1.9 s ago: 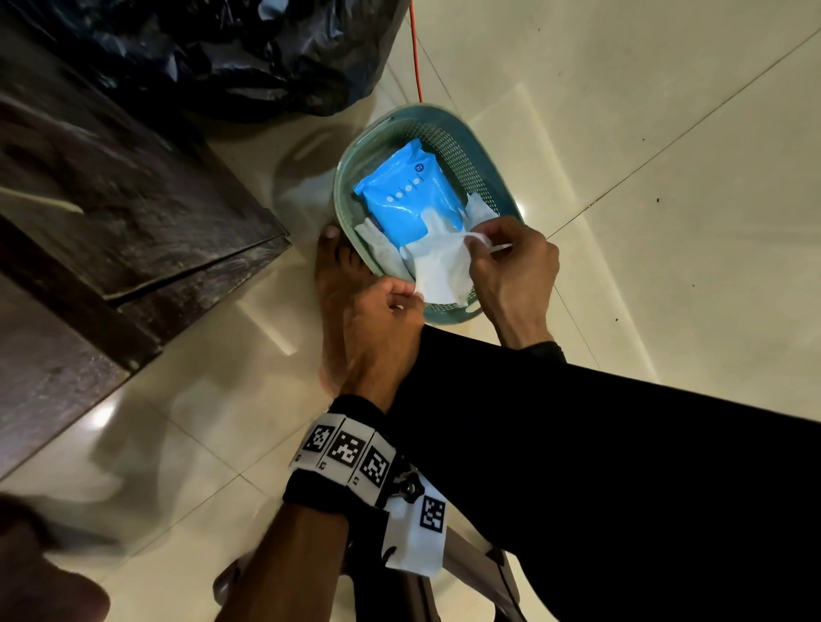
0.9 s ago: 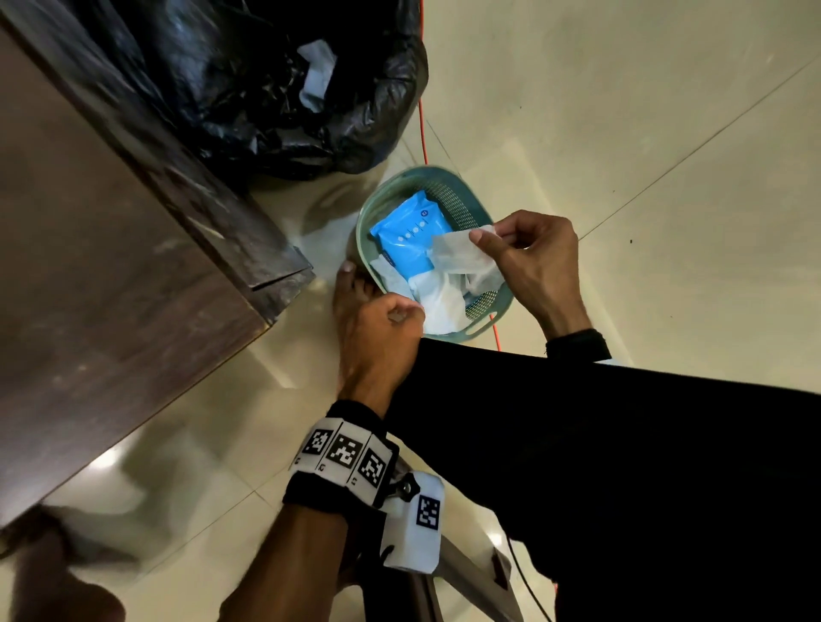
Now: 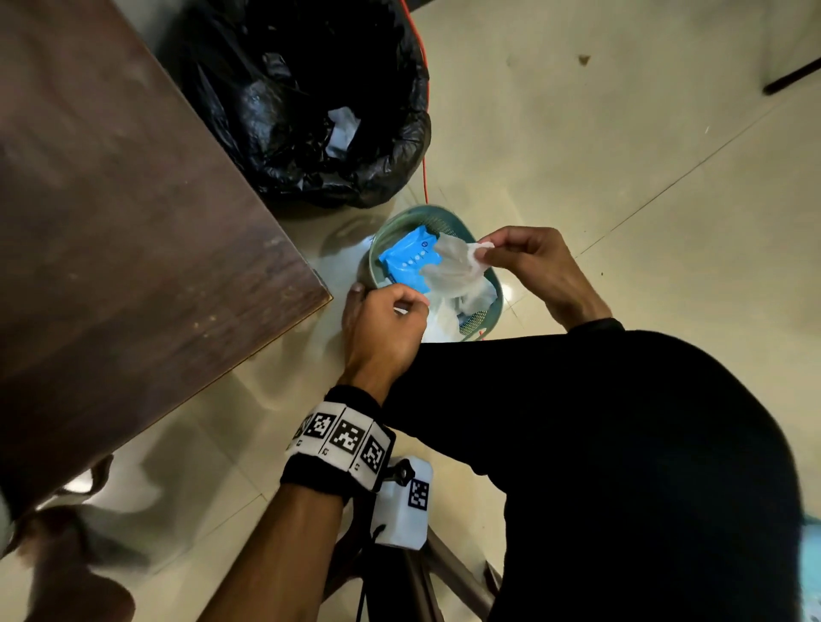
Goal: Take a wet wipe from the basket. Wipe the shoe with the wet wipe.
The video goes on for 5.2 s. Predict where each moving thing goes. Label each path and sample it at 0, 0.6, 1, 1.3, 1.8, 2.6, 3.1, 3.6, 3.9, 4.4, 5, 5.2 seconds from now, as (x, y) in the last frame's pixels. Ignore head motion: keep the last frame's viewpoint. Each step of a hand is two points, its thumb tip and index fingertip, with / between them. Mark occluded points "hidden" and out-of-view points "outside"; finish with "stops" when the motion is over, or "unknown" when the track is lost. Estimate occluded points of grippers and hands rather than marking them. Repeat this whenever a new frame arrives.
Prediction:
white wet wipe: (454, 269) (519, 176) hidden hidden outside outside outside outside outside outside outside outside
left hand: (425, 298)/(432, 293) (410, 250)/(425, 238) unknown
right hand: (481, 257)/(479, 255) (572, 127)/(564, 134) unknown

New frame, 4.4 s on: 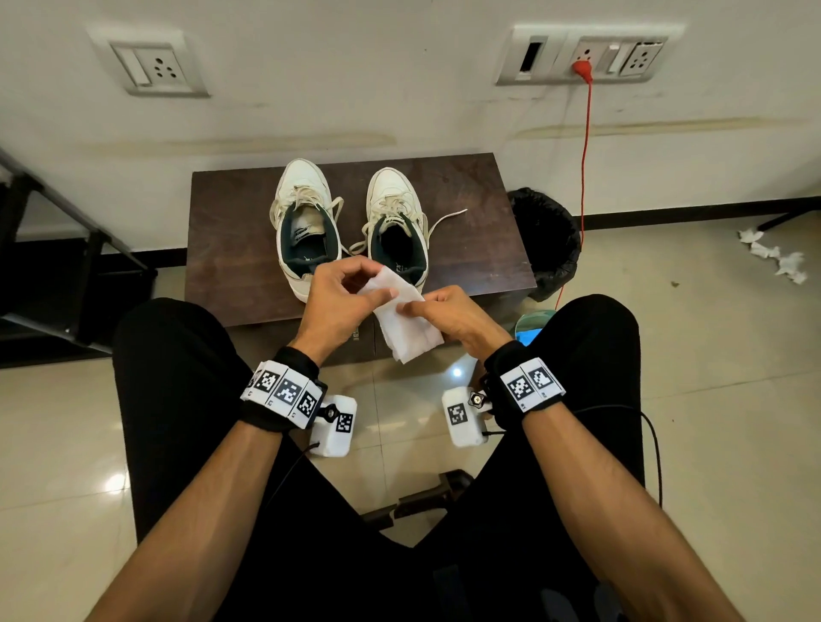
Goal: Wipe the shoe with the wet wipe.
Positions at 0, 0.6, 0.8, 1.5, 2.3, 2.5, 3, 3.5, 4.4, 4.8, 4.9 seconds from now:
white wet wipe: (403, 315) (401, 302) (402, 302) (408, 298) (463, 282) (467, 278) (436, 284) (443, 275) (404, 292) (410, 284) (415, 278)
white sneaker with green lining: (396, 230) (396, 230) (396, 230) (396, 230) (396, 230) (393, 249) (390, 270) (388, 269) (402, 299) (403, 295) (406, 292)
left hand: (391, 290)/(385, 279) (391, 318)/(395, 314) (387, 317)/(390, 314) (401, 324)/(404, 319) (396, 306)/(400, 272) (394, 296)/(397, 295) (391, 298)/(388, 294) (427, 283)/(409, 295) (381, 268)/(405, 282) (380, 262)/(407, 279) (382, 256)/(410, 276)
right hand: (401, 306)/(408, 320) (411, 299)/(392, 295) (409, 297)/(391, 292) (414, 270)/(388, 285) (453, 275)/(459, 270) (453, 272)/(461, 270) (426, 283)/(431, 288) (436, 278)/(441, 279) (404, 301)/(398, 284) (414, 296)/(404, 277) (422, 291)/(408, 272)

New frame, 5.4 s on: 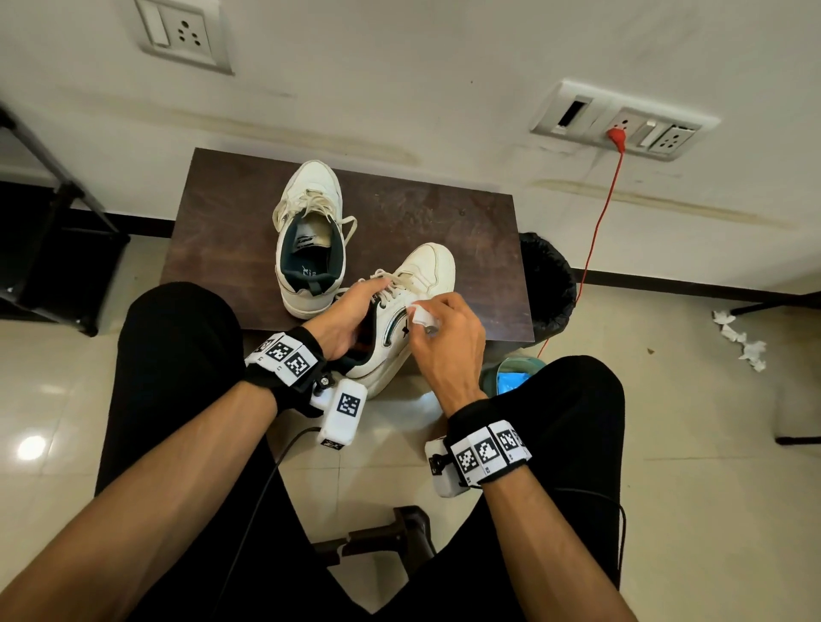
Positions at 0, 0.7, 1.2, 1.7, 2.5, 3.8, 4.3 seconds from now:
white wet wipe: (422, 317) (399, 327) (403, 313) (405, 310) (405, 329) (415, 327) (434, 318)
white sneaker with green lining: (396, 317) (398, 312) (397, 316) (399, 312) (400, 298) stops
right hand: (411, 313)/(414, 308) (396, 319)/(391, 311) (399, 316)/(396, 306) (400, 315)/(397, 304) (399, 328)/(398, 318) (409, 314)/(416, 307) (436, 304)/(430, 310)

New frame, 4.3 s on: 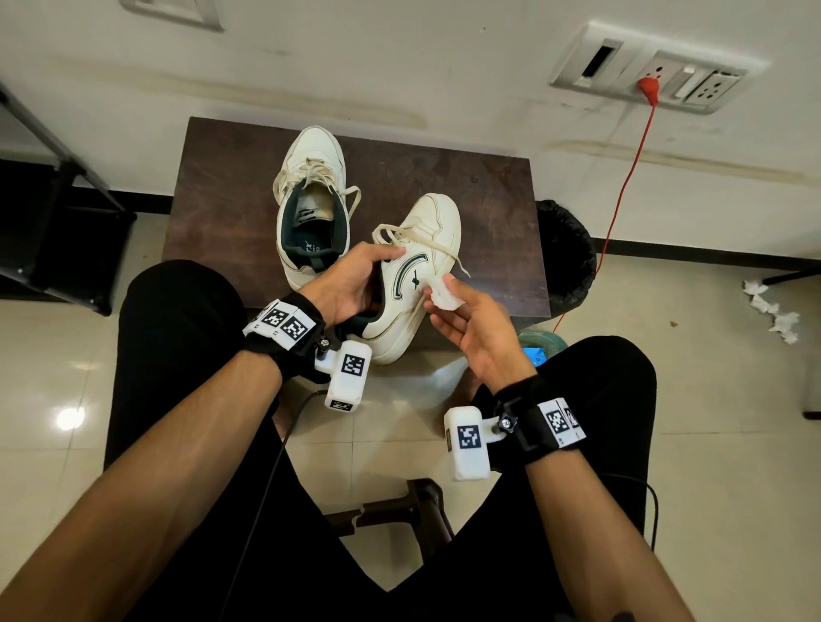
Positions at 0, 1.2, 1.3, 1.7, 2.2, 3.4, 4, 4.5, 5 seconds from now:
white wet wipe: (444, 294) (428, 295) (427, 297) (428, 283) (436, 283) (433, 277) (411, 293) (435, 288) (414, 297)
white sneaker with green lining: (409, 273) (406, 273) (405, 273) (406, 275) (408, 274) (407, 274) (403, 291) (403, 289) (404, 280)
left hand: (403, 254)/(420, 261) (414, 290)/(419, 274) (413, 289)/(419, 273) (413, 276)/(423, 266) (409, 263)/(425, 261) (406, 272)/(420, 264) (409, 264)/(417, 276) (403, 258)/(413, 271) (403, 265)/(414, 267)
right hand: (445, 279)/(440, 285) (430, 311)/(428, 288) (423, 321)/(428, 288) (436, 293)/(438, 307) (442, 283)/(432, 290) (438, 295)/(438, 309) (414, 308)/(409, 303) (429, 302)/(425, 293) (413, 302)/(426, 320)

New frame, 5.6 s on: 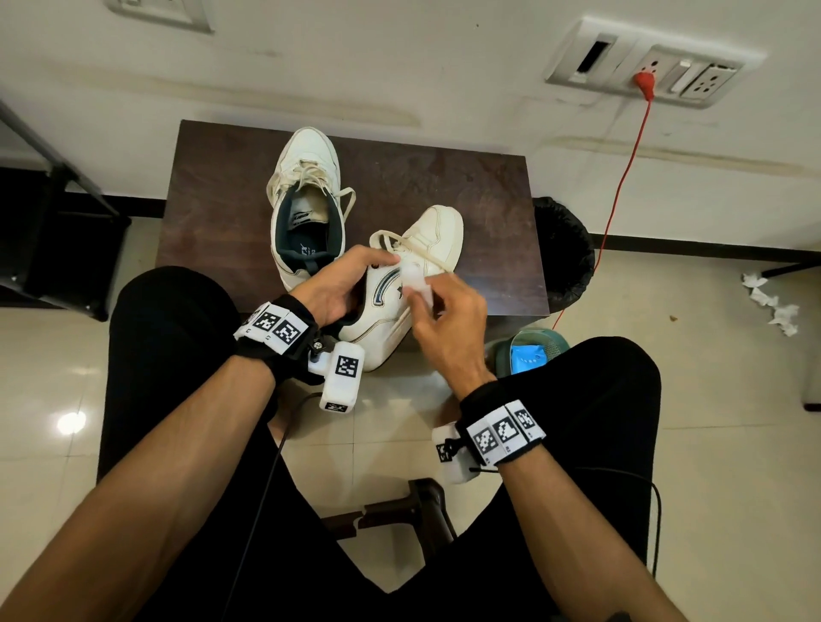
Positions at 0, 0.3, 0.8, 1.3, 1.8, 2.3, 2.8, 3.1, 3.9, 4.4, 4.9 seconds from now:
white wet wipe: (416, 277) (404, 282) (404, 281) (426, 276) (414, 276) (434, 268) (435, 272) (434, 272) (421, 285) (461, 269) (461, 274)
white sneaker with green lining: (400, 282) (400, 291) (406, 293) (407, 292) (403, 288) (403, 287) (405, 296) (402, 292) (394, 285) (399, 305) (399, 305)
left hand: (401, 264)/(412, 269) (406, 261)/(413, 274) (407, 261)/(422, 277) (406, 259)/(421, 274) (400, 253)/(416, 267) (418, 268)/(424, 273) (406, 259)/(418, 273) (412, 255)/(408, 271) (400, 257)/(406, 263) (402, 238)/(405, 271) (421, 274)/(415, 287)
right hand: (416, 290)/(425, 302) (405, 293)/(417, 309) (410, 289)/(412, 304) (425, 282)/(429, 300) (412, 286)/(412, 296) (439, 276)/(434, 280) (436, 281)/(435, 291) (435, 281)/(435, 294) (421, 289)/(433, 308) (461, 271)/(468, 292) (461, 276)/(472, 297)

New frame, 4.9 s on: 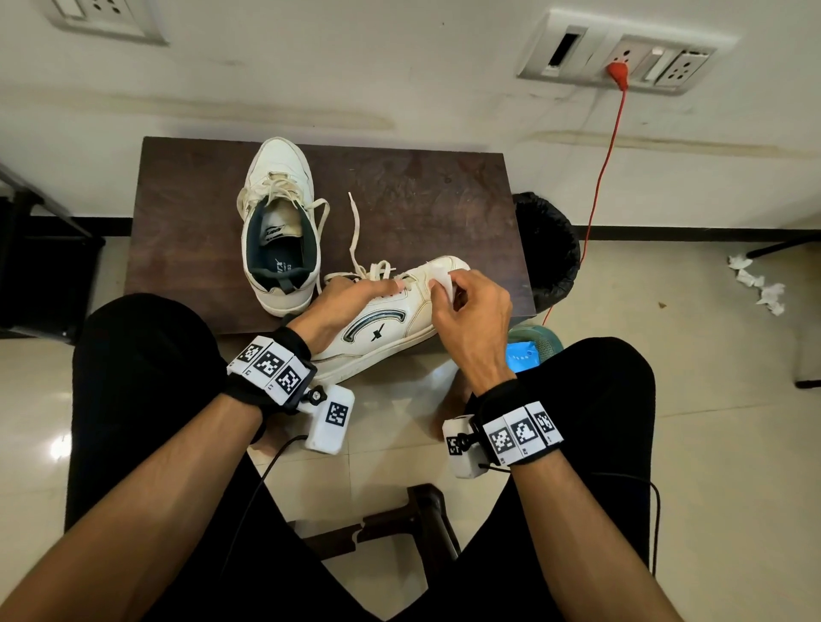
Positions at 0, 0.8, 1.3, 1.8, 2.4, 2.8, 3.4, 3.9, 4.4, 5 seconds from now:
white wet wipe: (441, 282) (418, 291) (453, 286) (428, 307) (437, 294) (483, 272) (488, 274) (472, 277) (445, 284) (498, 261)
white sneaker with green lining: (381, 317) (384, 315) (381, 313) (379, 311) (382, 309) (392, 306) (396, 284) (400, 288) (402, 292) (400, 300)
left hand: (401, 284)/(397, 297) (397, 289)/(401, 295) (390, 286)/(397, 293) (390, 284)/(397, 288) (393, 282)/(398, 286) (401, 279)/(401, 294) (412, 273)/(369, 300) (408, 272)/(370, 308) (416, 287)/(379, 319) (412, 302)/(420, 295)
right hand: (442, 284)/(454, 305) (428, 295)/(435, 307) (445, 292)/(451, 299) (423, 311)/(435, 322) (429, 298)/(439, 313) (476, 271)/(476, 275) (475, 268)/(477, 274) (466, 273)/(470, 280) (450, 286)/(456, 298) (497, 265)/(495, 262)

